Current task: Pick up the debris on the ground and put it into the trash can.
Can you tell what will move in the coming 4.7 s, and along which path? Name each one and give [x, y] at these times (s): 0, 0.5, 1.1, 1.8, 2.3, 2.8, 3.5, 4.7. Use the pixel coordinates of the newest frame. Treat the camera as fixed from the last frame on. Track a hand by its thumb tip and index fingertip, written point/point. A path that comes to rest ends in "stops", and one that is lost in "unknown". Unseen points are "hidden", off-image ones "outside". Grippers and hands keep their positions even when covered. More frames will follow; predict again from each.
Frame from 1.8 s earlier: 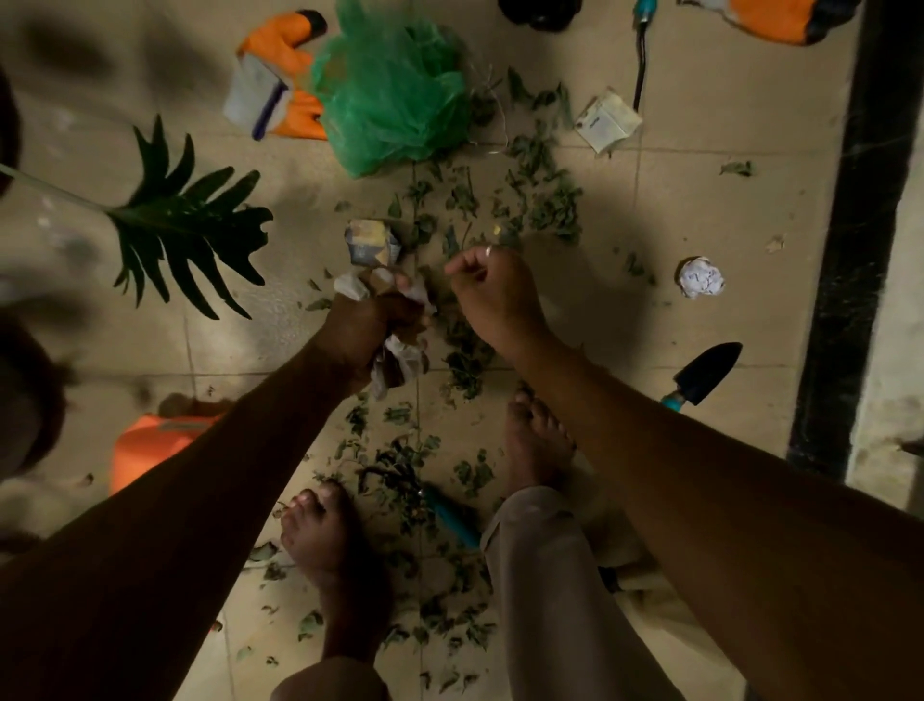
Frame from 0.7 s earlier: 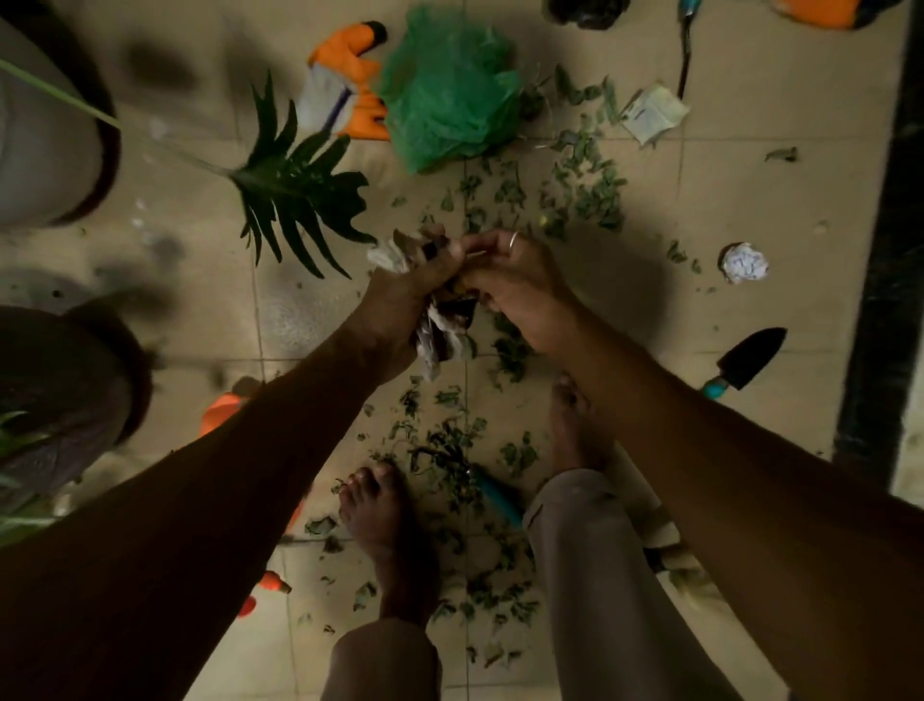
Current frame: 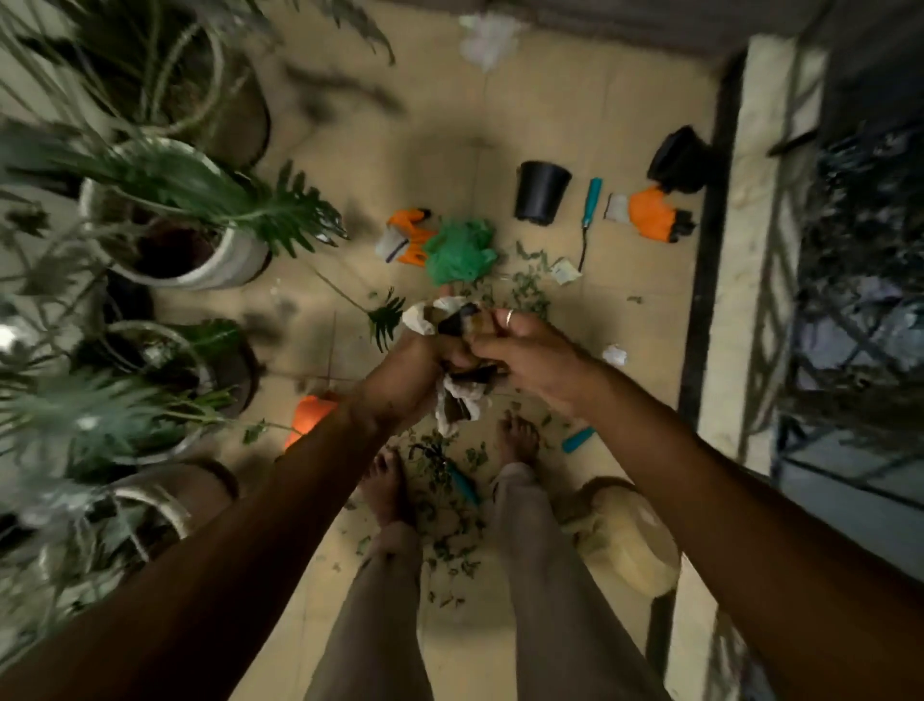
bunch of paper and cardboard scraps: [453, 361] [434, 353] outside hidden outside outside outside outside
yellow and gray carton piece: [465, 322] [554, 296] hidden hidden hidden hidden outside hidden
right hand: [463, 339]/[456, 316] [556, 437]/[535, 266] unknown

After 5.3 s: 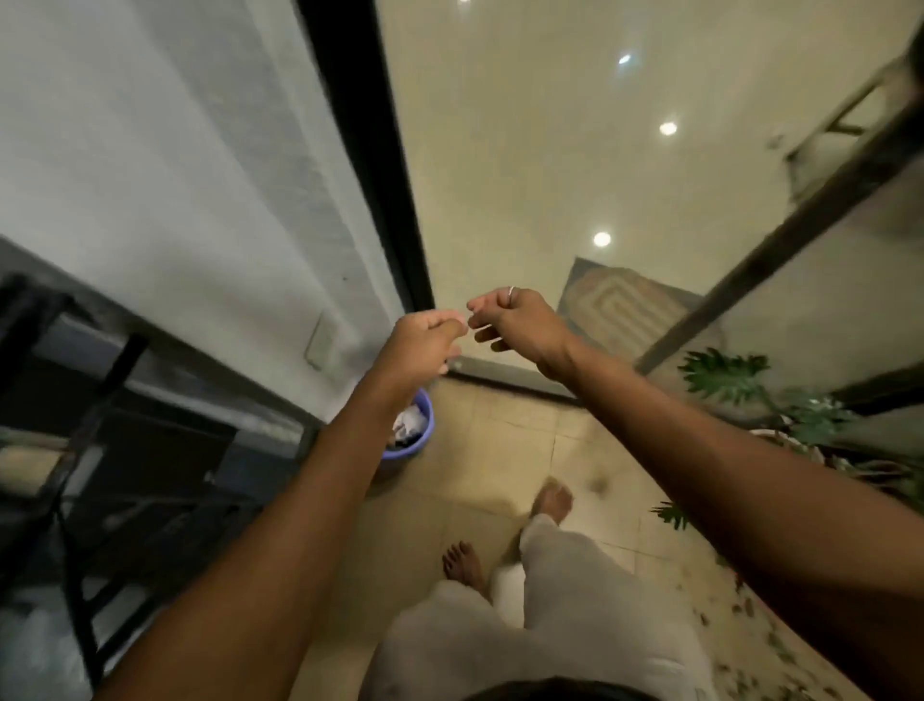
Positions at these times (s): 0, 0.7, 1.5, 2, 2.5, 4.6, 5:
left hand: [462, 325]/[470, 325] outside outside outside outside outside outside
right hand: [480, 322]/[470, 319] outside outside outside outside outside outside

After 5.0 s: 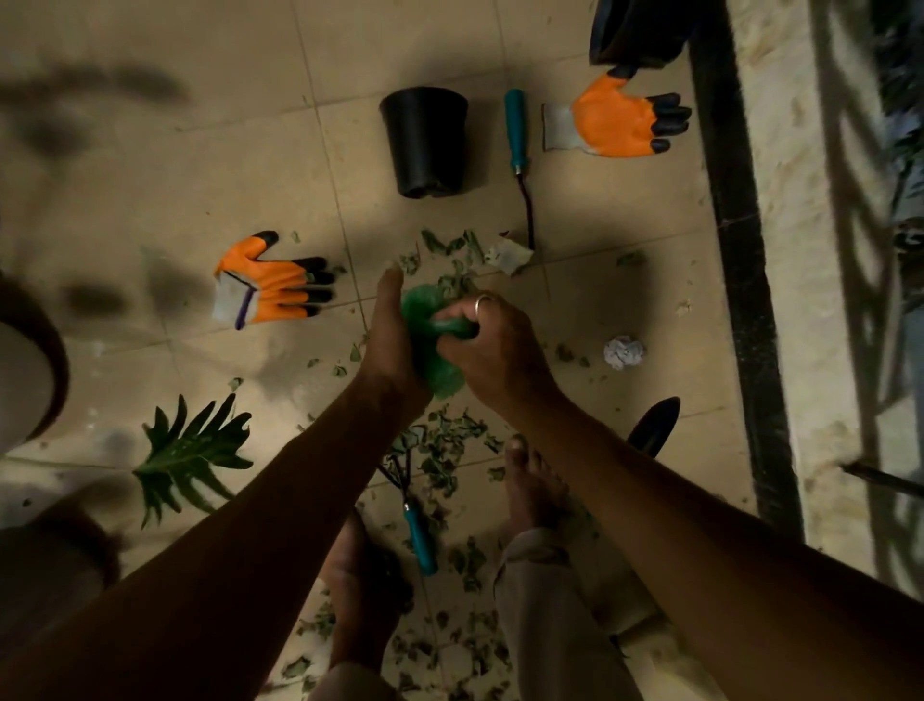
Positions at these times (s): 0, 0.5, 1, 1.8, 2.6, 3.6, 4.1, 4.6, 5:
green plastic bag: [432, 338] [436, 321] [429, 366] [511, 368] [512, 392] [534, 402] [533, 402] [544, 407] [570, 441]
flat cardboard piece: [508, 256] [508, 256] [510, 275] hidden hidden hidden hidden hidden hidden
crumpled white paper ball: [624, 351] [624, 351] [624, 351] [624, 351] [602, 369] [550, 399] [548, 383] [562, 408] [593, 446]
left hand: [397, 269]/[463, 302] [425, 300]/[439, 291] [444, 315]/[443, 338] [543, 343]/[551, 319] [550, 339]/[550, 353] [567, 378]/[583, 358] [579, 390]/[568, 366] [596, 394]/[590, 375] [623, 432]/[619, 424]
right hand: [441, 333]/[438, 311] [489, 264]/[496, 252] [523, 273]/[525, 269] [538, 351]/[562, 352] [598, 369]/[604, 359] [576, 385]/[567, 374] unknown

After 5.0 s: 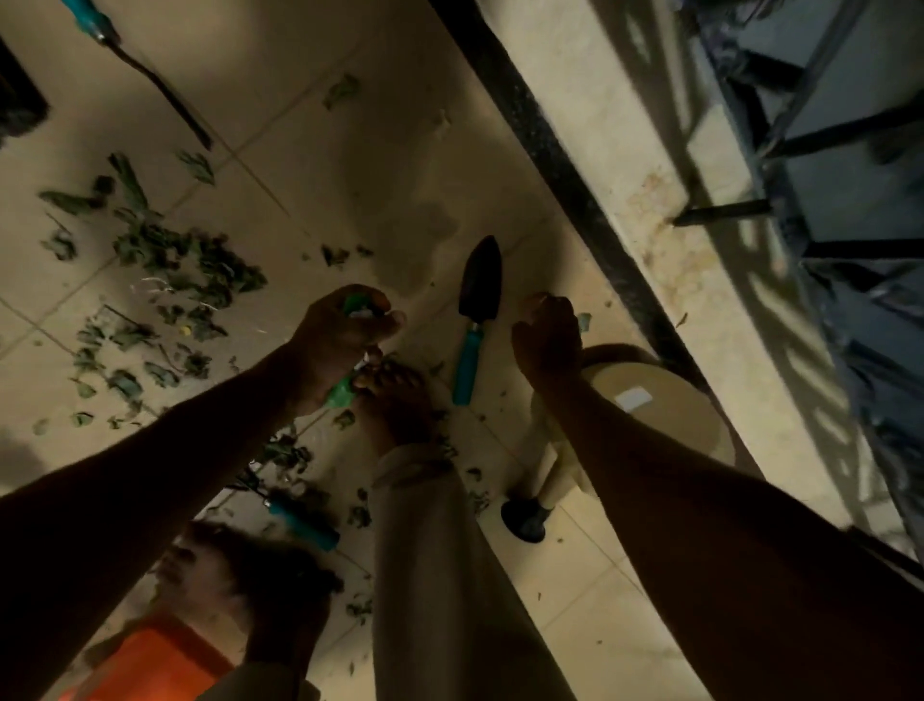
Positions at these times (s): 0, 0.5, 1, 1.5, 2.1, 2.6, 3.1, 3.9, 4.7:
green plastic bag: [348, 361] [381, 369] [339, 372] [213, 396] outside [162, 213] [126, 183] [83, 297] [153, 258]
crumpled white paper ball: [370, 354] [330, 362] [284, 372] [228, 383] hidden hidden [131, 167] [80, 270] [74, 195]
black plastic pot: [17, 90] [17, 90] [17, 90] [17, 90] [17, 90] [17, 90] [17, 90] outside outside
left hand: [402, 318]/[386, 313] [437, 344]/[420, 330] [387, 318]/[379, 318] [265, 352]/[265, 298] [24, 239]/outside [182, 151]/[135, 145] [145, 109]/[100, 101] [95, 215]/[69, 216] [185, 178]/[159, 172]
right hand: [526, 320]/[540, 300] [568, 317]/[586, 300] [440, 322]/[441, 318] [243, 348]/[293, 327] [54, 95]/[54, 89] outside outside outside outside

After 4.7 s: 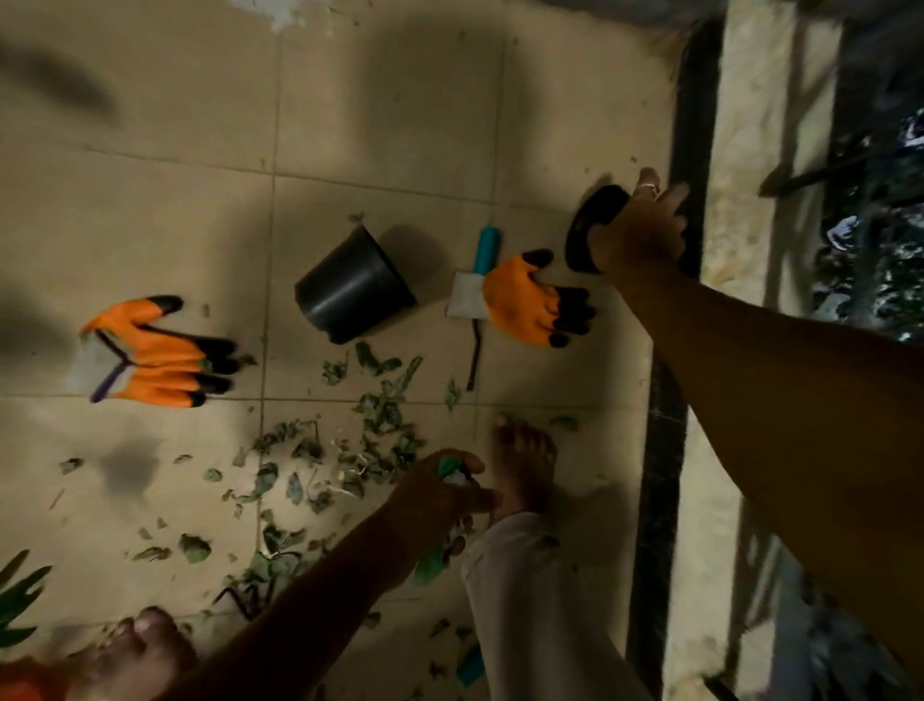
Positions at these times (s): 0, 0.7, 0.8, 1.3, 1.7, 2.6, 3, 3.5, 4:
green plastic bag: [439, 528] [455, 457] [446, 460] [348, 498] [289, 618] hidden hidden hidden hidden
crumpled white paper ball: [435, 462] [483, 444] [467, 448] [313, 524] outside hidden hidden hidden hidden
black plastic pot: [603, 228] [582, 216] [581, 215] [570, 229] stops
left hand: [499, 505]/[484, 481] [519, 431]/[506, 404] [500, 434]/[487, 409] [343, 496]/[323, 476] [232, 658]/[218, 628] unknown
right hand: [603, 221]/[649, 180] [605, 242]/[630, 221] [602, 233]/[642, 222] [396, 326]/[405, 282] [237, 509]/[226, 498] unknown

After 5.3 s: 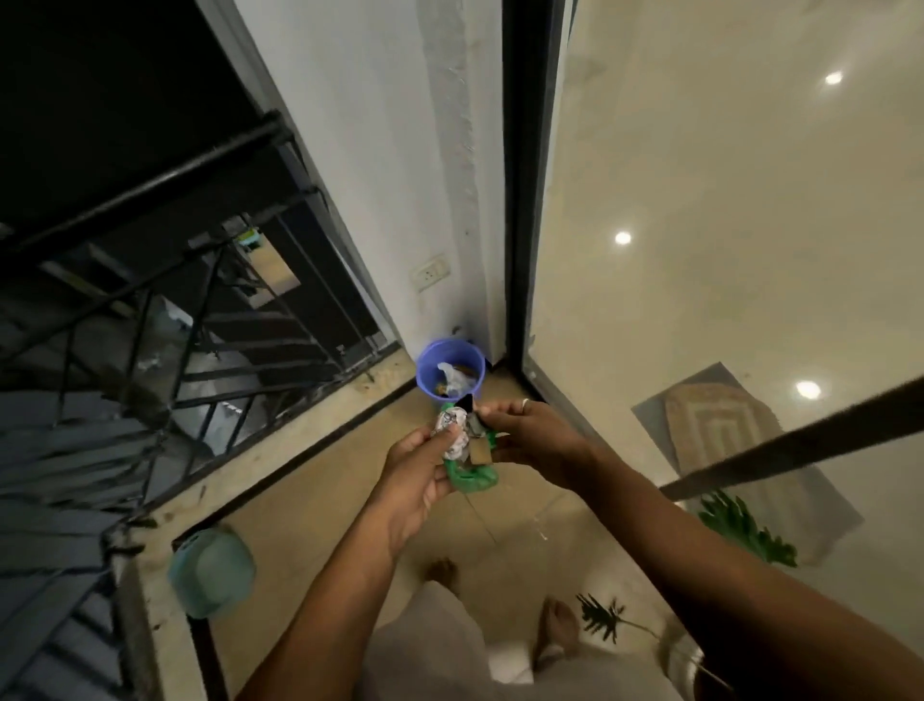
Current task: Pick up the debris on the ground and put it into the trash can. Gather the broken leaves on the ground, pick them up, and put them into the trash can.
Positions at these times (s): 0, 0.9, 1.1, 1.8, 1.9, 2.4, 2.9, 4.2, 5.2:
green plastic bag: [469, 463] [444, 374] [439, 381] [439, 381] [439, 381] hidden hidden hidden hidden
crumpled white paper ball: [453, 431] [427, 346] hidden hidden hidden hidden hidden hidden hidden
left hand: [457, 431]/[463, 427] [425, 344]/[436, 359] [430, 354]/[431, 365] [534, 432]/[539, 435] [552, 491]/[560, 494] outside outside outside outside
right hand: [480, 413]/[468, 424] [445, 352]/[444, 353] [447, 357]/[450, 360] [549, 473]/[543, 472] [568, 540]/[562, 536] outside outside outside outside

